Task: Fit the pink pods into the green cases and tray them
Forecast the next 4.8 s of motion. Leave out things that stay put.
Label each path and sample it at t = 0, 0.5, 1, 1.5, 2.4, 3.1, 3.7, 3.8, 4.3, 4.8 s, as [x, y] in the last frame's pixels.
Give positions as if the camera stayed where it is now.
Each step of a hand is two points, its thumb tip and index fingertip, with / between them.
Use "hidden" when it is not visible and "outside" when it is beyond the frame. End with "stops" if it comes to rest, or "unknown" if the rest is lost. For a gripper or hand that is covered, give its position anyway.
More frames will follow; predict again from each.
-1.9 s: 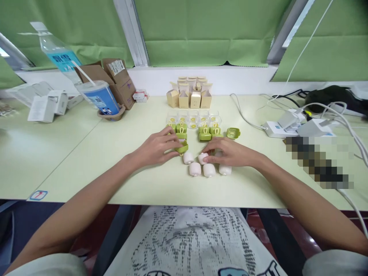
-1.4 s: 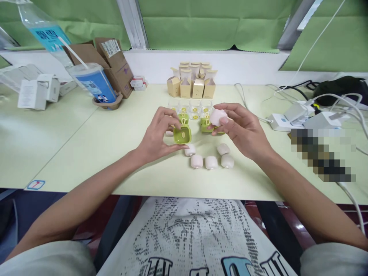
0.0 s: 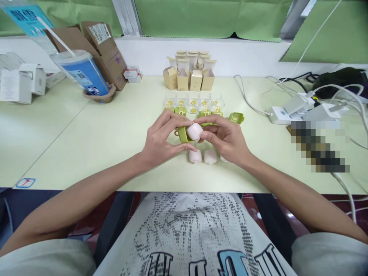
green case: [184, 134] [193, 137] [184, 131] [186, 137] [187, 137] [214, 119] [212, 109] [207, 107] [196, 111] [194, 112]
pink pod: [194, 131] [194, 128] [190, 129] [191, 135] [193, 137] [208, 113] [202, 112] hidden hidden hidden
left hand: [199, 154]/[195, 125] [196, 136]/[193, 122] [200, 141]/[196, 124] [199, 143]/[200, 131] [202, 147]/[201, 134] [193, 138]/[192, 124] [174, 115]/[173, 111] [166, 113]/[164, 105] [164, 115]/[160, 105] [165, 116]/[162, 107]
right hand: [197, 137]/[195, 124] [194, 135]/[202, 124] [192, 141]/[201, 131] [195, 144]/[202, 137] [198, 145]/[202, 138] [201, 130]/[214, 112] [207, 122]/[212, 97] [202, 120]/[204, 98] [199, 116]/[192, 108] [196, 116]/[191, 109]

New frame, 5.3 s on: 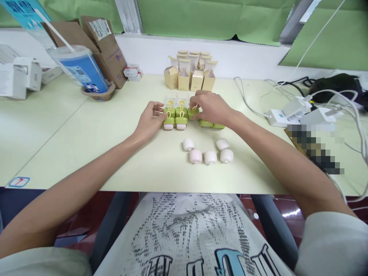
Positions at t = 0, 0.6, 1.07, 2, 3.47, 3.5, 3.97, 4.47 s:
right hand: [196, 117]/[191, 110] [204, 97]/[201, 96] [198, 111]/[195, 111] [199, 105]/[194, 109] [199, 104]/[194, 107] [199, 105]/[193, 108] [197, 106]/[191, 108] [202, 87]/[205, 93]

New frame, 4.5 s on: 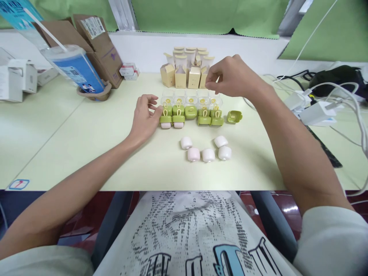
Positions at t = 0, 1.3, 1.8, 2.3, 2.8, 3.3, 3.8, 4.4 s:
green case: [234, 117] [234, 117] [234, 117] [233, 117] [236, 99] [203, 127] [195, 130] [188, 131]
pale pink pod: [186, 143] [186, 143] [186, 143] [187, 143] [182, 133] [186, 128] [191, 130] [194, 129]
left hand: [161, 108]/[157, 100] [162, 111]/[160, 106] [161, 111]/[159, 104] [180, 148]/[197, 138] [182, 139]/[186, 132] [194, 138]/[189, 119] [198, 140]/[197, 121] [200, 147]/[192, 119]
right hand: [198, 85]/[202, 90] [195, 103]/[191, 106] [193, 101]/[189, 102] [232, 118]/[232, 106] [228, 111]/[228, 94] [196, 138]/[194, 118] [191, 142]/[190, 121] [190, 142]/[190, 122]

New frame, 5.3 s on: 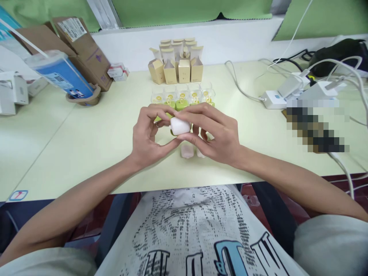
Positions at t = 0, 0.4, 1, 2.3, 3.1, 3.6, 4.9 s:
green case: [174, 130] [174, 126] [173, 129] [174, 127] [177, 127] [178, 124] [181, 114]
left hand: [190, 151]/[168, 120] [189, 144]/[170, 123] [187, 149]/[169, 129] [191, 141]/[182, 126] [189, 138]/[187, 122] [183, 134]/[179, 114] [152, 111]/[149, 105]
right hand: [179, 137]/[173, 118] [182, 132]/[173, 117] [180, 135]/[171, 124] [189, 133]/[182, 131] [192, 131]/[189, 131] [180, 139]/[175, 114] [190, 119]/[180, 112]

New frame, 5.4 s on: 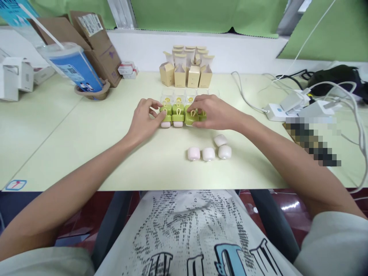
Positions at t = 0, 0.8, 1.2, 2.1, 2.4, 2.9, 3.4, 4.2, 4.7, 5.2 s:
right hand: [194, 123]/[189, 117] [195, 119]/[193, 118] [193, 111]/[192, 115] [193, 109]/[188, 111] [192, 105]/[191, 108] [194, 107]/[191, 108] [197, 107]/[192, 112] [195, 107]/[189, 112] [202, 100]/[203, 103] [204, 105]/[200, 107]

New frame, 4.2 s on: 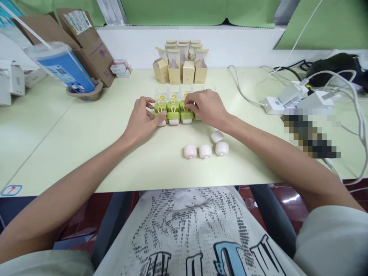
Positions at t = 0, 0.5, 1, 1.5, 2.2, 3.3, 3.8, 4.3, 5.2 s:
green case: [200, 117] [200, 117] [200, 117] [201, 125] [203, 134] [239, 99] [194, 119] [193, 127] [183, 122]
green case: hidden [199, 108] [199, 108] [200, 117] [197, 127] [228, 121] stops
pink pod: [190, 151] [190, 151] [190, 151] [190, 151] [190, 151] [183, 125] [185, 129] [184, 130] [178, 130]
left hand: [164, 114]/[155, 104] [163, 112]/[154, 103] [160, 111]/[154, 102] [156, 106]/[151, 101] [150, 98]/[146, 95] [188, 137]/[187, 120] [190, 143]/[186, 123] [188, 141]/[183, 124] [193, 149]/[188, 127]
right hand: [190, 104]/[184, 110] [196, 97]/[198, 100] [199, 102]/[195, 103] [199, 107]/[197, 109] [197, 129]/[204, 125] [239, 92]/[242, 94] [199, 118]/[197, 116] [193, 131]/[185, 116] [189, 135]/[188, 116]

